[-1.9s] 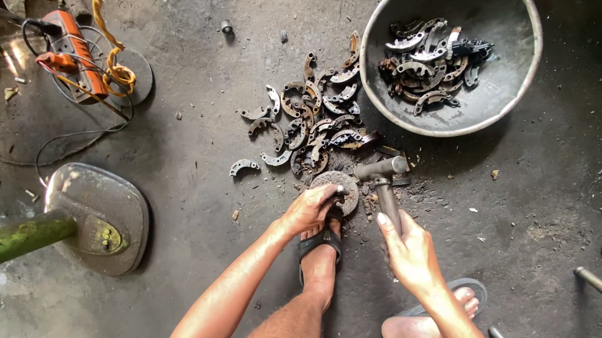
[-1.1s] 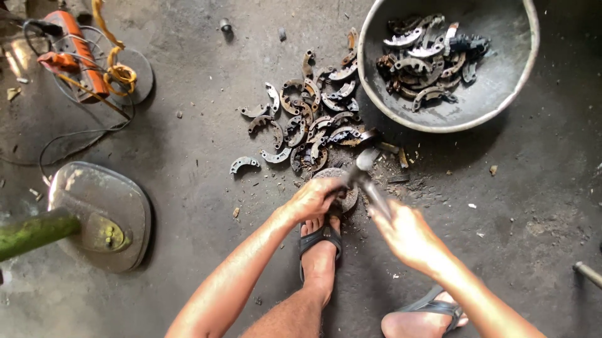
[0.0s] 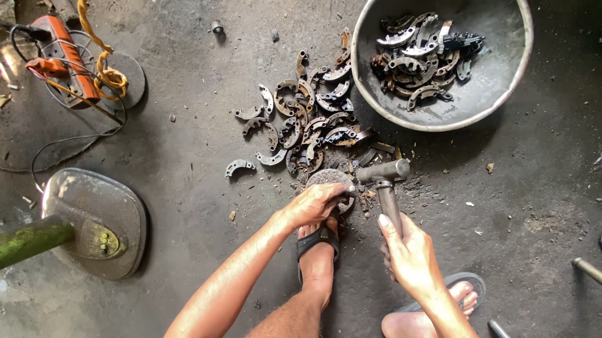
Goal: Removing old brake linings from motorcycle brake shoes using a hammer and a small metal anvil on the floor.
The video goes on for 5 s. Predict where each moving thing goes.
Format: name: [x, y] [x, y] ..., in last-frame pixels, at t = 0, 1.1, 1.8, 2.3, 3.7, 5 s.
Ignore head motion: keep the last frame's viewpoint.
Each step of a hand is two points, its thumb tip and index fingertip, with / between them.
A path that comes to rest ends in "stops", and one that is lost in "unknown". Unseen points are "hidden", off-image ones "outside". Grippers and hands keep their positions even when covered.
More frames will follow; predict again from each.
metal hammer: [384, 183] [381, 178] [374, 180] [396, 159] [348, 167] [360, 162]
small steel chisel: [347, 191] [349, 184] [343, 183] [344, 181] [329, 182] [330, 184]
left hand: [337, 203]/[350, 186] [337, 197]/[349, 182] [336, 195]/[349, 183] [333, 195]/[345, 180] [329, 183]/[336, 169] [329, 189]/[332, 184]
right hand: [380, 215]/[380, 224] [381, 213]/[389, 219] [377, 211]/[387, 218] [386, 197]/[390, 209] [358, 196]/[371, 201] [357, 200]/[371, 197]

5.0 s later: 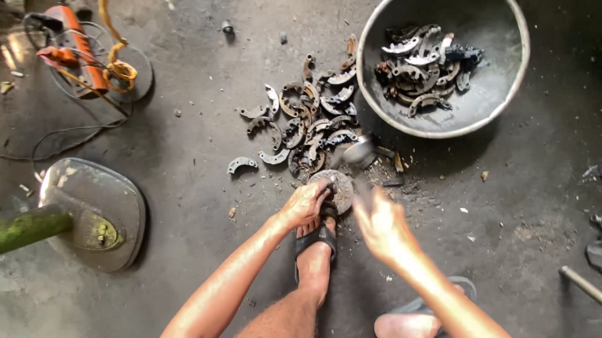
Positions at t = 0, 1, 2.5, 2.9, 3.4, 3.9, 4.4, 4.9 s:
metal hammer: [359, 165] [358, 185] [338, 182] [325, 164] [314, 140] [288, 170] [301, 161] [278, 192]
small steel chisel: [328, 188] [318, 187] [321, 194] [310, 183] [304, 184] [302, 190] [294, 192] [291, 203]
left hand: [327, 192]/[329, 188] [320, 196]/[322, 185] [320, 202]/[322, 189] [313, 191]/[316, 180] [307, 191]/[310, 184] [308, 195]/[310, 186] [300, 196]/[302, 190] [301, 203]/[302, 191]
right hand: [356, 201]/[368, 199] [359, 220]/[369, 229] [344, 217]/[356, 224] [333, 192]/[348, 202] [322, 177]/[336, 183] [303, 192]/[319, 192] [311, 193]/[326, 194] [299, 217]/[316, 216]

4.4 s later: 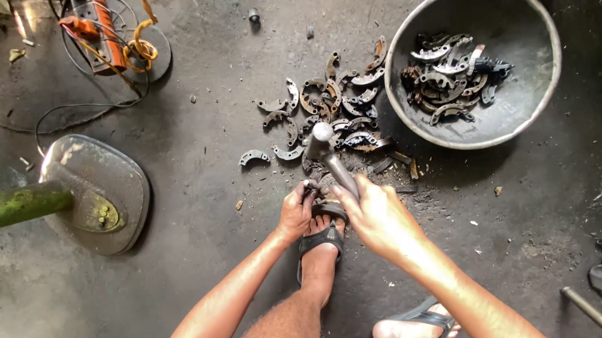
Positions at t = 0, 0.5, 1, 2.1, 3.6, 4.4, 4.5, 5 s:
metal hammer: [328, 156] [298, 185] [362, 186] [414, 197] [351, 219] [349, 223] [346, 212] [346, 210]
small steel chisel: [308, 187] [303, 198] [310, 194] [320, 199] stops
left hand: [313, 191]/[316, 186] [312, 198]/[314, 186] [316, 197]/[318, 192] [328, 212]/[329, 201] [333, 205]/[327, 192] [331, 205]/[326, 194] [326, 204]/[326, 192] [325, 204]/[324, 187]
right hand: [338, 189]/[349, 191] [318, 213]/[334, 213] [365, 215]/[375, 220] [415, 219]/[427, 229] [342, 238]/[349, 235] [343, 240]/[348, 232] [341, 234]/[344, 235] [342, 233]/[346, 238]

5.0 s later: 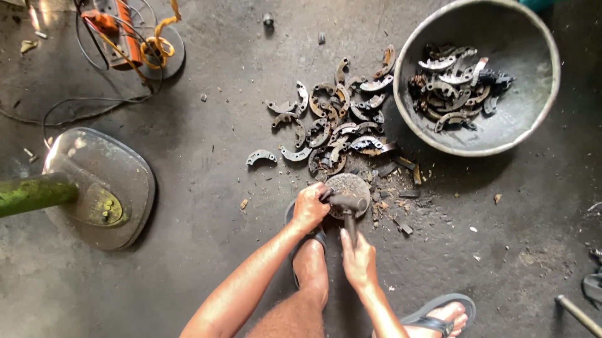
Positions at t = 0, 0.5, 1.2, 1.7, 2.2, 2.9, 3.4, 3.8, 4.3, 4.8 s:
metal hammer: [348, 209] [365, 214] [379, 211] [381, 223] [394, 238] [403, 225] [405, 228] [409, 223] [406, 226] [404, 238]
small steel chisel: [325, 195] [326, 196] [324, 194] [322, 199] [328, 195] [280, 195] [246, 163] [266, 172] [339, 205] [337, 192]
curved brake shoe with dark lining: [336, 199] [339, 200] [342, 199] [333, 203] [336, 207] [502, 66] stops
curved light gray brake shoe: [262, 155] [262, 155] [262, 155] [262, 155] [262, 155] [262, 155] [262, 155] [281, 172] [349, 207] [354, 202]
left hand: [327, 203]/[327, 187] [332, 205]/[329, 189] [330, 205]/[328, 190] [336, 213]/[334, 201] [345, 209]/[337, 199] [294, 198]/[285, 192] [259, 166]/[246, 154] [272, 175]/[268, 163] [345, 218]/[345, 196] [351, 202]/[343, 185]
right hand: [344, 232]/[347, 237] [354, 236]/[351, 243] [369, 231]/[374, 234] [373, 244]/[377, 251] [388, 257]/[394, 267] [403, 254]/[416, 260] [403, 252]/[415, 263] [409, 247]/[422, 254] [406, 249]/[416, 252] [394, 255]/[400, 265]

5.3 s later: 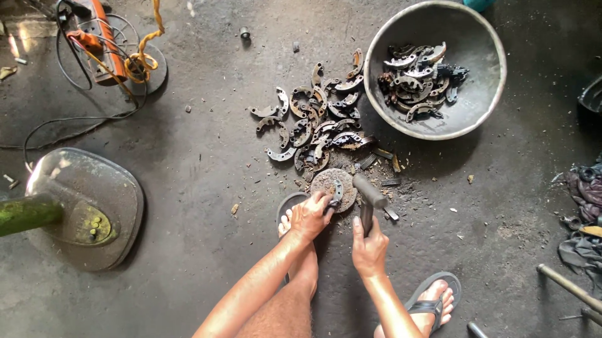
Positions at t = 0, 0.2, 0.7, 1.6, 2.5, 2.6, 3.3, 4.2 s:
metal hammer: [369, 199] [350, 197] [367, 186] [360, 184] [354, 204] [369, 201] [359, 213] [351, 185]
right hand: [357, 219]/[362, 218] [345, 217]/[350, 219] [356, 208]/[359, 213] [355, 205]/[360, 216] [347, 220]/[348, 228] [353, 219]/[350, 228] [345, 228]/[343, 235] [349, 207]/[354, 209]

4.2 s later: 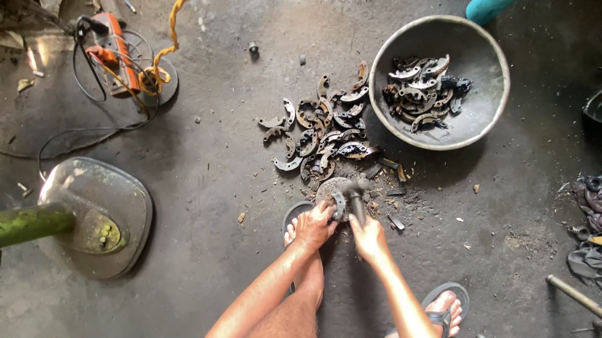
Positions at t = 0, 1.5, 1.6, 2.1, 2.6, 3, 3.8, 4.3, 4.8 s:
metal hammer: [355, 194] [359, 199] [357, 197] [352, 194] [370, 211] stops
small steel chisel: hidden [314, 200] [315, 201] [315, 202] [318, 194] [318, 204] [305, 200] [306, 196] [327, 196]
curved light gray brake shoe: [339, 203] [334, 194] [334, 194] [329, 196] [329, 201] [321, 215] [323, 214] [330, 212] [330, 212]
left hand: [334, 224]/[335, 207] [326, 205]/[317, 194] [325, 203]/[317, 196] [322, 203]/[318, 192] [319, 203]/[319, 189] [313, 210]/[319, 200] [319, 206]/[308, 202] [315, 197]/[308, 193] [330, 199]/[334, 193]
right hand: [352, 217]/[357, 219] [354, 225]/[361, 232] [351, 222]/[358, 227] [349, 217]/[353, 217] [369, 234]/[379, 239] stops

